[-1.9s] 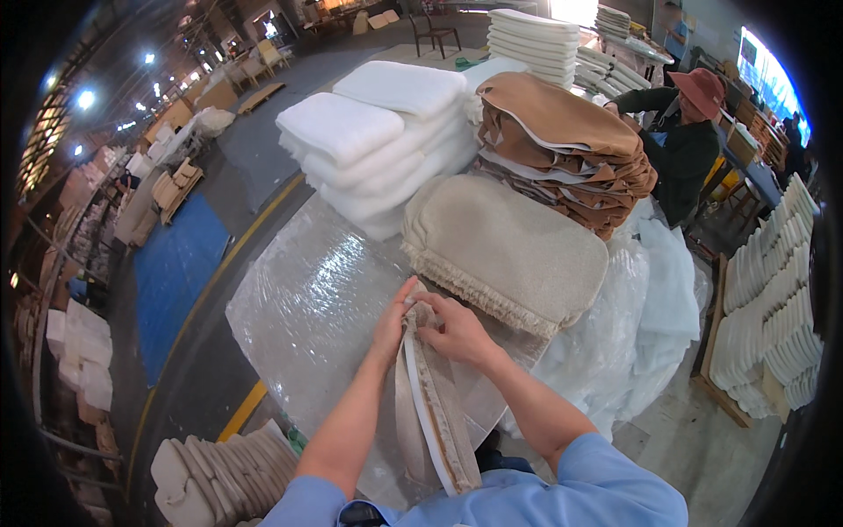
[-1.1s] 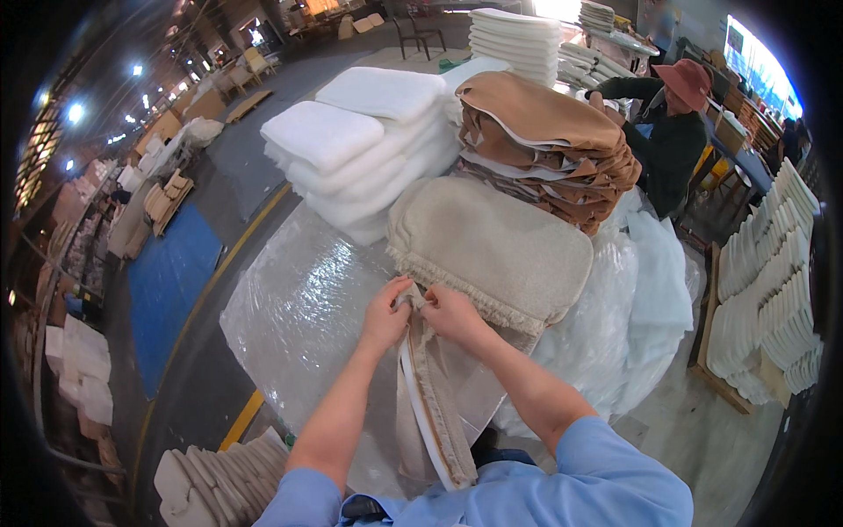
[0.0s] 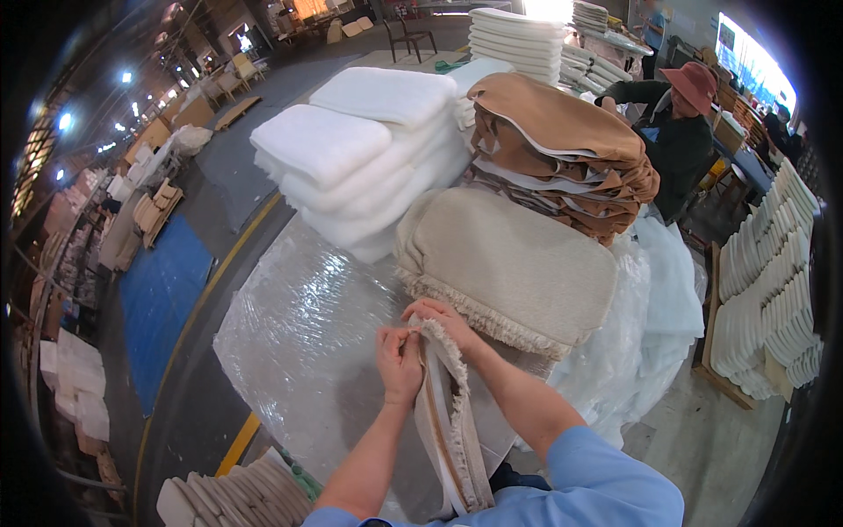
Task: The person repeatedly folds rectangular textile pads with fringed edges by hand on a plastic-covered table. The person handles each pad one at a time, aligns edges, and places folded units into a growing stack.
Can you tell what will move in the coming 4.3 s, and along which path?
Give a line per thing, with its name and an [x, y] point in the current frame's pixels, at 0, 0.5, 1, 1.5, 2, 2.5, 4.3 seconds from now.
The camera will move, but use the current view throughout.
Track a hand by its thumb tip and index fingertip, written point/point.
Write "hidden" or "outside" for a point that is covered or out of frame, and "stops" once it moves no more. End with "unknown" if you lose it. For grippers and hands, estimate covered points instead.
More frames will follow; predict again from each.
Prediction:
beige fringed padded cushion: [449, 424] [445, 424] [402, 422] [444, 465] [439, 457] [436, 401] [468, 441]
left hand: [415, 333]/[416, 332] [400, 341]/[403, 337] [397, 499]/[400, 493] [365, 507]/[372, 510] [355, 500]/[355, 506] [378, 474]/[364, 452] [444, 493]/[418, 459]
right hand: [417, 304]/[411, 315] [399, 312]/[407, 321] [401, 294]/[404, 305] [533, 362]/[505, 386] [517, 364]/[492, 384] [559, 310]/[521, 328] [506, 356]/[486, 371]

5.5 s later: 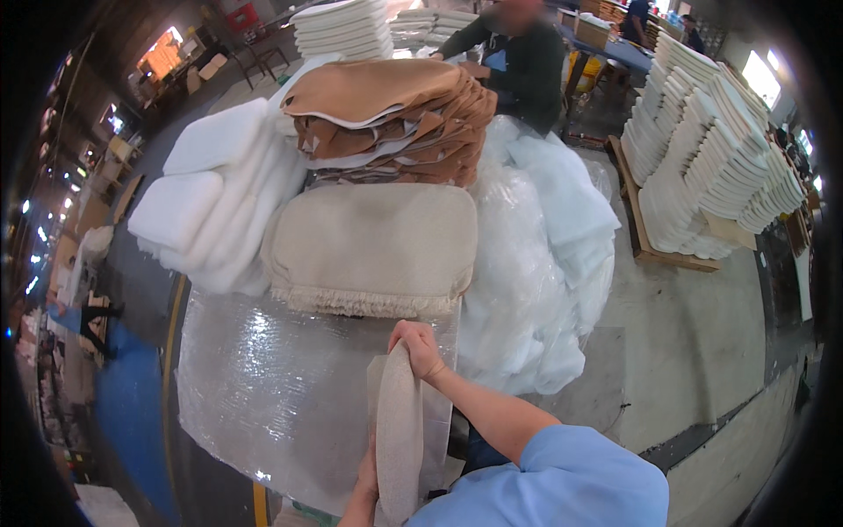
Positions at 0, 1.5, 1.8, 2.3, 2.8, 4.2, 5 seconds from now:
beige fringed padded cushion: [399, 432] [434, 476] [432, 487] [442, 487] [371, 482] [393, 474] [388, 462]
left hand: [369, 436]/[387, 435] [381, 498]/[369, 490] [375, 512]/[362, 509] [374, 515]/[369, 515] outside/[286, 507] [341, 526]/[339, 515] [359, 525]/[365, 513]
right hand: [399, 327]/[392, 348] [448, 456]/[461, 417] [458, 462]/[467, 457] [452, 445]/[481, 441] [408, 376]/[402, 366] [441, 395]/[422, 395] [392, 378]/[391, 381]

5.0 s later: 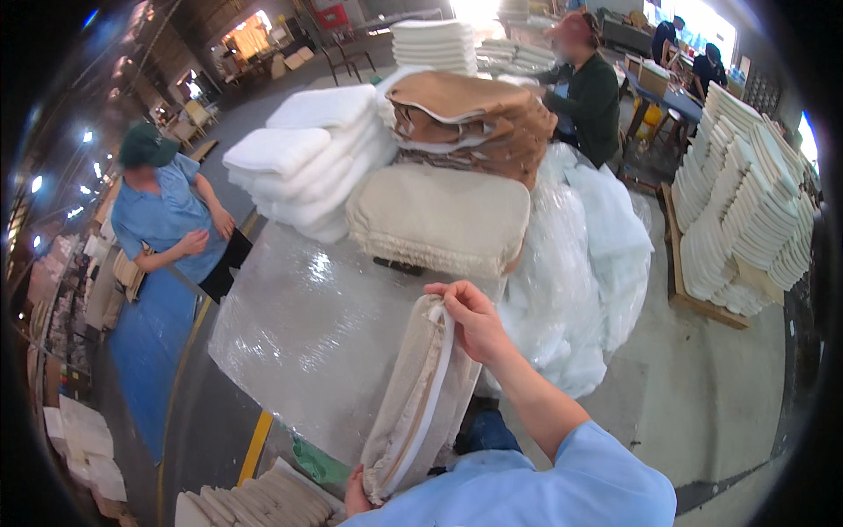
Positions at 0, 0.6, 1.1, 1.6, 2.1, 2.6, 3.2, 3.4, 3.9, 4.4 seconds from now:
beige fringed padded cushion: [415, 395] [423, 375] [421, 386] [417, 377] [409, 374] [404, 370] [404, 369] [401, 369] stops
left hand: [358, 470]/[367, 462] [421, 387]/[390, 353] [382, 327]/[371, 306] [381, 355]/[357, 319] [353, 304]/[358, 310] [352, 306]/[359, 304] [351, 305]/[357, 303] [349, 305]/[356, 306] [348, 305]/[354, 304] [349, 312]/[349, 304]
right hand: [447, 295]/[446, 298] [395, 270]/[395, 264] [373, 279]/[375, 278] [377, 284]/[371, 281] [355, 287]/[357, 287] [357, 291]/[357, 287] [359, 295]/[357, 290] [352, 293]/[353, 288] stops

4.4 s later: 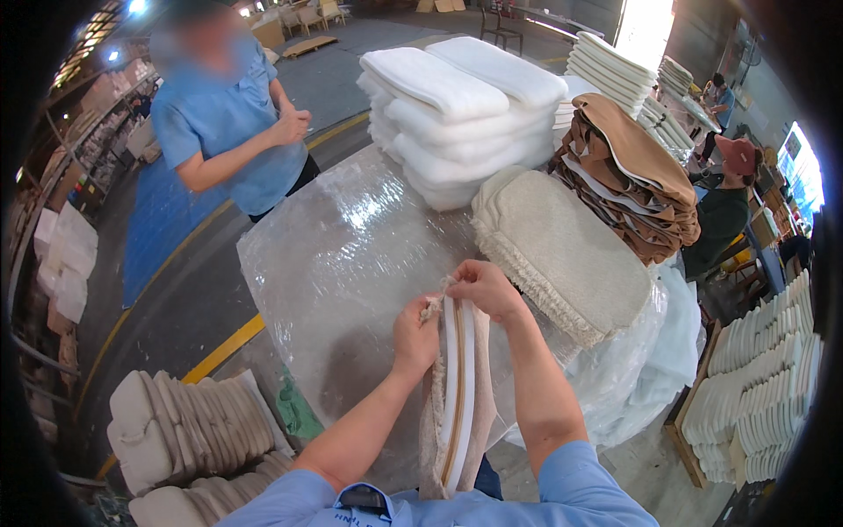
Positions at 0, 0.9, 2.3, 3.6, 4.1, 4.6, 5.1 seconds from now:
beige fringed padded cushion: [457, 393] [447, 387] [472, 373] [509, 403] [463, 415] [516, 482] [599, 435]
left hand: [436, 308]/[438, 297] [435, 293]/[440, 290] [469, 312]/[464, 291] [539, 418]/[518, 311] [392, 343]/[412, 316] [483, 333]/[502, 332] [506, 435]/[493, 381]
right hand: [449, 293]/[454, 285] [453, 287]/[450, 290] [481, 303]/[472, 302] [583, 284]/[555, 254] [496, 438]/[534, 377] outside/[509, 451] [610, 431]/[599, 393]

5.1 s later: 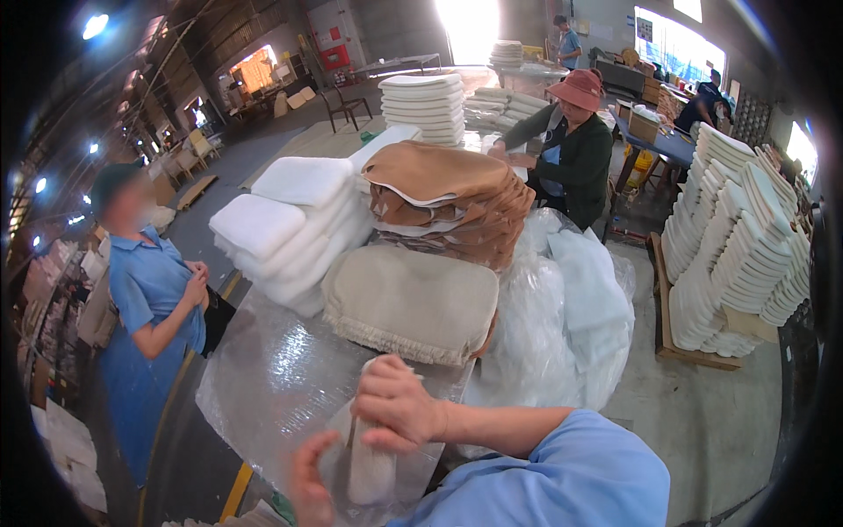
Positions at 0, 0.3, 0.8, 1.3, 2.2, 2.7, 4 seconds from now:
beige fringed padded cushion: [369, 445] [354, 424] [377, 407] [381, 429] [400, 433] [399, 428] [409, 425]
left hand: [331, 461]/[309, 429] [347, 444]/[311, 424] [358, 449]/[329, 391] [355, 387]/[351, 357] [375, 361]/[383, 386] [390, 371]/[391, 389] [380, 385]/[352, 353]
right hand: [360, 441]/[366, 416] [365, 375]/[364, 367] [344, 324]/[330, 345] [388, 355]/[335, 322] [400, 376]/[398, 380] [405, 372]/[405, 379] [384, 402]/[396, 398]

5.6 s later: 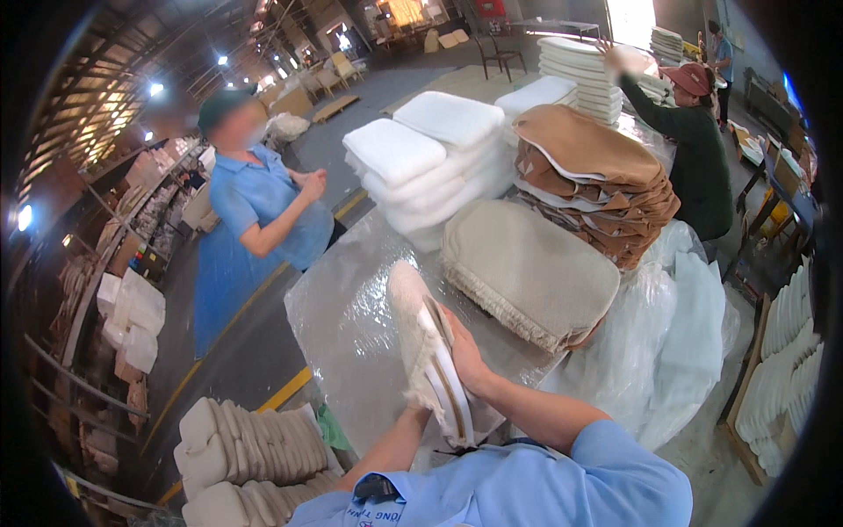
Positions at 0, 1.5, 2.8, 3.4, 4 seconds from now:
beige fringed padded cushion: [429, 356] [472, 380] [461, 370] [451, 353] [455, 350]
left hand: [418, 339]/[418, 318] [429, 298]/[434, 303] [429, 271]/[441, 260] [425, 299]/[436, 291] [441, 307]/[439, 297]
right hand: [452, 317]/[435, 309] [443, 287]/[443, 294] [443, 260]/[435, 260] [442, 291]/[437, 288] [449, 292]/[446, 298]

